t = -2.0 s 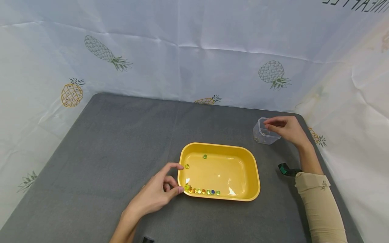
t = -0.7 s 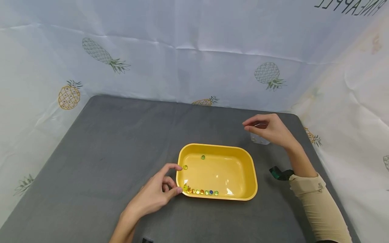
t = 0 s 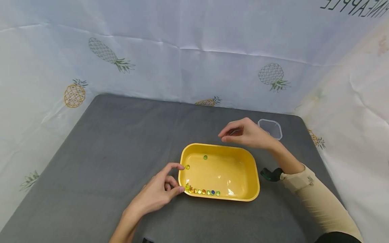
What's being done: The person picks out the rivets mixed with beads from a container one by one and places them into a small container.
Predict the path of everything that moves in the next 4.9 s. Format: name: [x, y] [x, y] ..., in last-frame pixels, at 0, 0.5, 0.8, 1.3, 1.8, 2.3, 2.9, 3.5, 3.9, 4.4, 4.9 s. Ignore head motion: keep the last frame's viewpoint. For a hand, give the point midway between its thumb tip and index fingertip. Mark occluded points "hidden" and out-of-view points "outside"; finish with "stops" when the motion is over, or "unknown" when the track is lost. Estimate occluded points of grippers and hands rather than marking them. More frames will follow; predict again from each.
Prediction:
small copper rivet: [191, 189] [191, 189] [191, 189] [191, 189] [191, 189] hidden hidden hidden hidden [192, 178] [194, 169]
right hand: [223, 141] [207, 152] [199, 158] [190, 172] [187, 182] [186, 186] [187, 190] [189, 190] [188, 188] [189, 181] [193, 173]

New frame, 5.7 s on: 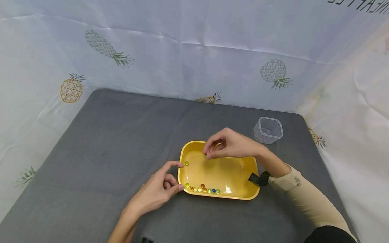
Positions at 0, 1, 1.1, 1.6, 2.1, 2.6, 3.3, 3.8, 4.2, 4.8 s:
small copper rivet: [205, 155] [240, 131] [244, 129] [257, 124] [265, 120] [271, 119] [272, 120] [269, 122] hidden hidden
right hand: [207, 158] [241, 134] [245, 132] [260, 125] [268, 122] [274, 121] stops

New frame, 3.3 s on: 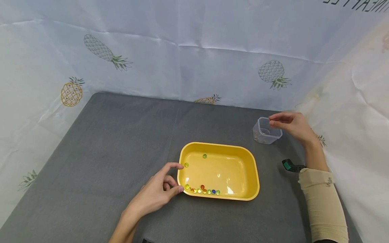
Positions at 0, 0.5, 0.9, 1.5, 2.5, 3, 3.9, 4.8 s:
right hand: [273, 122] [270, 122] [271, 123] [270, 123] [241, 135] [226, 144] [201, 161] [191, 186]

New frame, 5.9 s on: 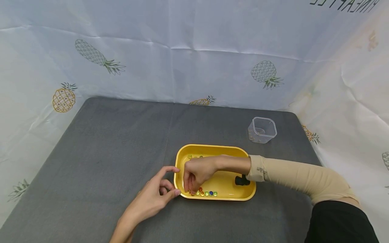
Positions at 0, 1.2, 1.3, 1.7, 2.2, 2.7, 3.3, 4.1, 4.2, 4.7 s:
small copper rivet: hidden hidden hidden hidden hidden hidden [194, 179] [207, 160] [210, 157] [223, 144]
right hand: [189, 197] [188, 197] [188, 197] [190, 198] [189, 197] [191, 193] [194, 182] [207, 162] [210, 160] [225, 147]

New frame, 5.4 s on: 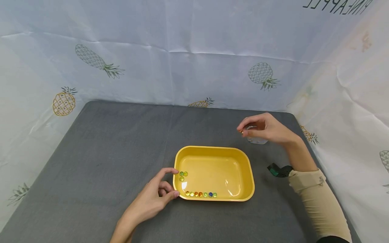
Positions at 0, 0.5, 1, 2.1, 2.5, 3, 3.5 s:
small copper rivet: [241, 132] [250, 127] [255, 125] hidden hidden hidden hidden
right hand: [244, 135] [251, 128] [257, 125] [264, 124] [263, 125] stops

